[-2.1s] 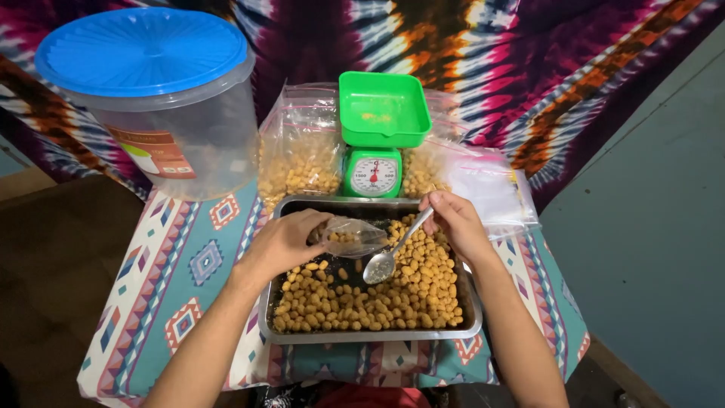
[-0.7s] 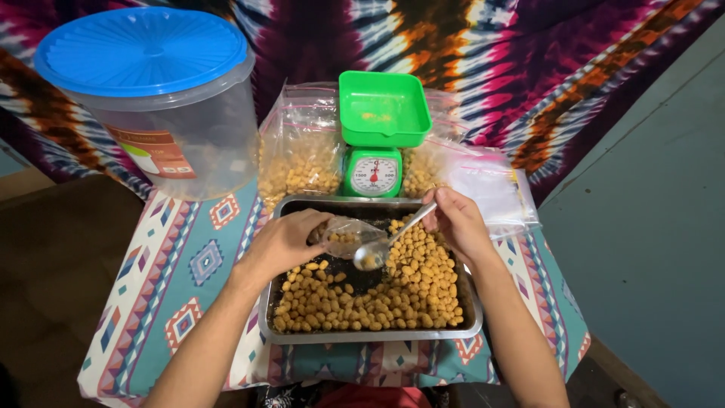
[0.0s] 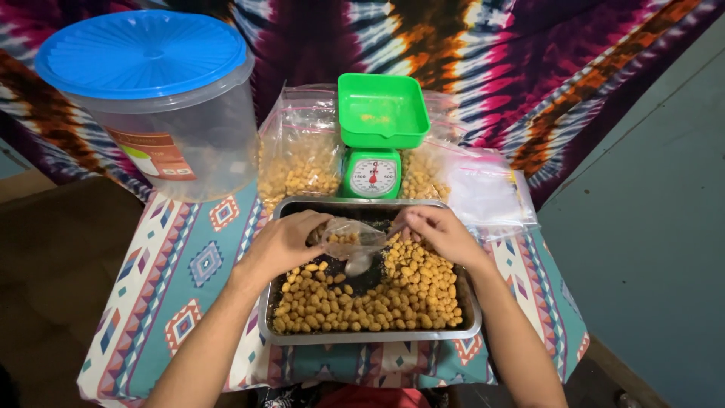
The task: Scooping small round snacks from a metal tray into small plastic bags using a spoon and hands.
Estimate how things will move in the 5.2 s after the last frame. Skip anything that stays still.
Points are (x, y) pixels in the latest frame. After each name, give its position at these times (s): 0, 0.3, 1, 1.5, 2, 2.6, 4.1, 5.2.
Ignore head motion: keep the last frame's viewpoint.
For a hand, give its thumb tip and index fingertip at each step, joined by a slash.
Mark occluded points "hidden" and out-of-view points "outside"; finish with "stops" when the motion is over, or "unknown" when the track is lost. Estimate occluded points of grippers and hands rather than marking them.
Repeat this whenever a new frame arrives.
metal spoon: (375, 250) (374, 266) (390, 247) (397, 245) (390, 237) (385, 258) (389, 252) (366, 242)
small clear plastic snack bag: (349, 238) (349, 238) (349, 237) (349, 238) (348, 238) (349, 239) (348, 239) (342, 225)
right hand: (405, 212)/(392, 219) (407, 223)/(394, 230) (441, 201)/(427, 211) (449, 189)/(436, 203) (422, 208)/(409, 209) (420, 211)/(406, 222) (413, 225)/(418, 225) (407, 218)/(392, 223)

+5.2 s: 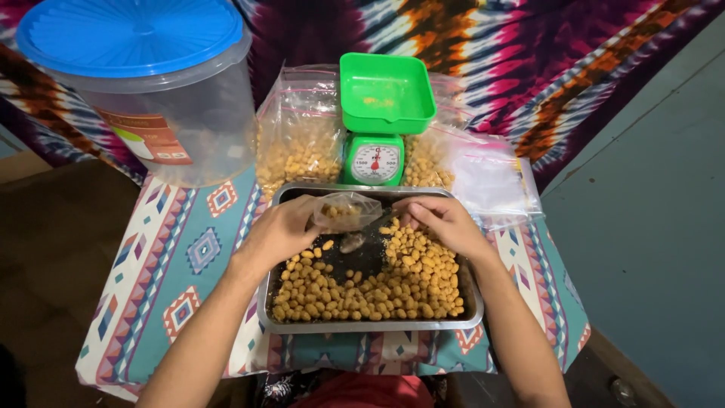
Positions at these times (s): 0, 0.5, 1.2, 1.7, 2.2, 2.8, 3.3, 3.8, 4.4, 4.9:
metal spoon: (368, 230) (353, 240) (390, 246) (397, 220) (354, 237) (362, 214) (358, 246) (378, 245) (401, 238) (397, 230)
small clear plastic snack bag: (343, 212) (344, 210) (347, 222) (348, 226) (341, 210) (298, 168) (305, 166) (337, 208) (345, 215) (353, 223)
left hand: (323, 223)/(325, 213) (322, 217)/(323, 210) (326, 231)/(325, 206) (338, 241)/(329, 211) (324, 225)/(325, 214) (279, 164)/(275, 168) (338, 201)/(306, 175) (352, 234)/(334, 203) (352, 237)/(345, 208) (348, 237)/(346, 207)
right hand: (411, 206)/(395, 211) (389, 239)/(378, 241) (426, 195)/(411, 209) (444, 178)/(428, 191) (397, 225)/(380, 222) (398, 218)/(381, 210) (395, 219)/(378, 218) (407, 201)/(395, 210) (444, 186)/(428, 193) (452, 185)/(440, 193)

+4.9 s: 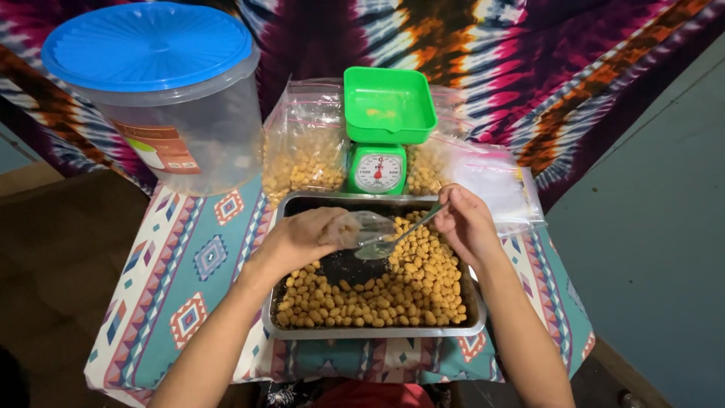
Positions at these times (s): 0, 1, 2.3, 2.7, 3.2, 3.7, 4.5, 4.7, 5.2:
metal spoon: (399, 237) (391, 252) (394, 225) (363, 237) (394, 246) (379, 233) (404, 229) (409, 237) (423, 227)
small clear plastic snack bag: (356, 230) (350, 225) (313, 183) (324, 200) (346, 216) (343, 214) (345, 218) stops
left hand: (350, 244)/(349, 215) (342, 239)/(339, 213) (349, 213)/(328, 196) (350, 226)/(329, 204) (349, 237)/(342, 212) (352, 236)/(339, 214) (352, 239)/(341, 213) (348, 242)/(345, 217) (354, 240)/(347, 215)
right hand: (453, 193)/(441, 201) (425, 203)/(412, 213) (435, 186)/(421, 191) (404, 210)/(390, 212) (436, 195)/(420, 204) (418, 202)/(404, 208) (452, 184)/(434, 190) (458, 186)/(442, 192) (470, 175)/(455, 188)

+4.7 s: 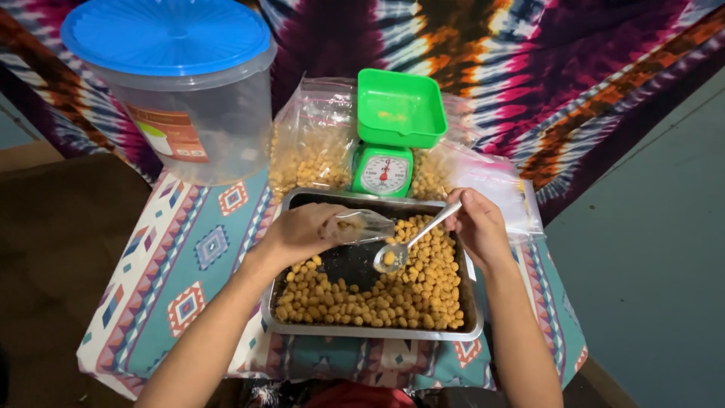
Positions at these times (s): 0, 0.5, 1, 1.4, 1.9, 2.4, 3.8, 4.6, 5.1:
metal spoon: (412, 240) (427, 232) (409, 207) (392, 243) (393, 251) (404, 251) (404, 229) (401, 244) (410, 249)
small clear plastic snack bag: (355, 226) (354, 221) (332, 200) (329, 196) (353, 223) (356, 236) (353, 217) (355, 222) (358, 230)
left hand: (354, 242)/(351, 216) (361, 240)/(354, 215) (352, 232)/(339, 205) (370, 212)/(355, 193) (354, 236)/(342, 211) (349, 241)/(346, 216) (358, 238)/(340, 211) (352, 238)/(341, 214) (346, 243)/(343, 220)
right hand: (464, 193)/(448, 198) (477, 183)/(461, 195) (450, 189)/(437, 188) (426, 207)/(410, 215) (432, 204)/(417, 212) (454, 201)/(437, 209) (441, 194)/(425, 204) (433, 204)/(424, 207) (453, 208)/(442, 212)

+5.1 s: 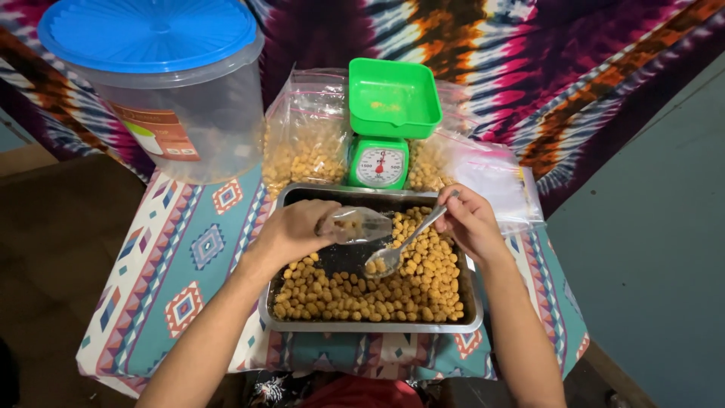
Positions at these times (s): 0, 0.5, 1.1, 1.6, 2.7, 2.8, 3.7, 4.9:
metal spoon: (407, 241) (408, 233) (398, 229) (392, 250) (385, 253) (385, 252) (396, 247) (400, 248)
right hand: (449, 199)/(439, 202) (462, 189)/(451, 195) (430, 195)/(415, 198) (422, 201)/(410, 211) (411, 208)/(398, 218) (409, 208)/(397, 219) (434, 194)/(419, 202) (429, 194)/(415, 205)

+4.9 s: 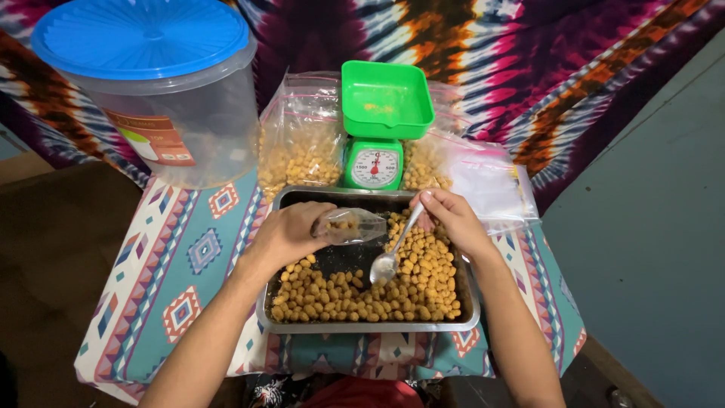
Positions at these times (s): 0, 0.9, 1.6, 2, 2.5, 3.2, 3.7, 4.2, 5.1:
metal spoon: (397, 247) (386, 231) (388, 250) (392, 249) (396, 237) (392, 239) (377, 233) (388, 253) (407, 237)
right hand: (424, 193)/(411, 204) (423, 191)/(409, 197) (417, 200)/(404, 211) (425, 196)/(411, 206) (443, 188)/(428, 200) (424, 197)/(412, 205) (414, 204)/(400, 208) (422, 201)/(406, 214) (450, 184)/(434, 194)

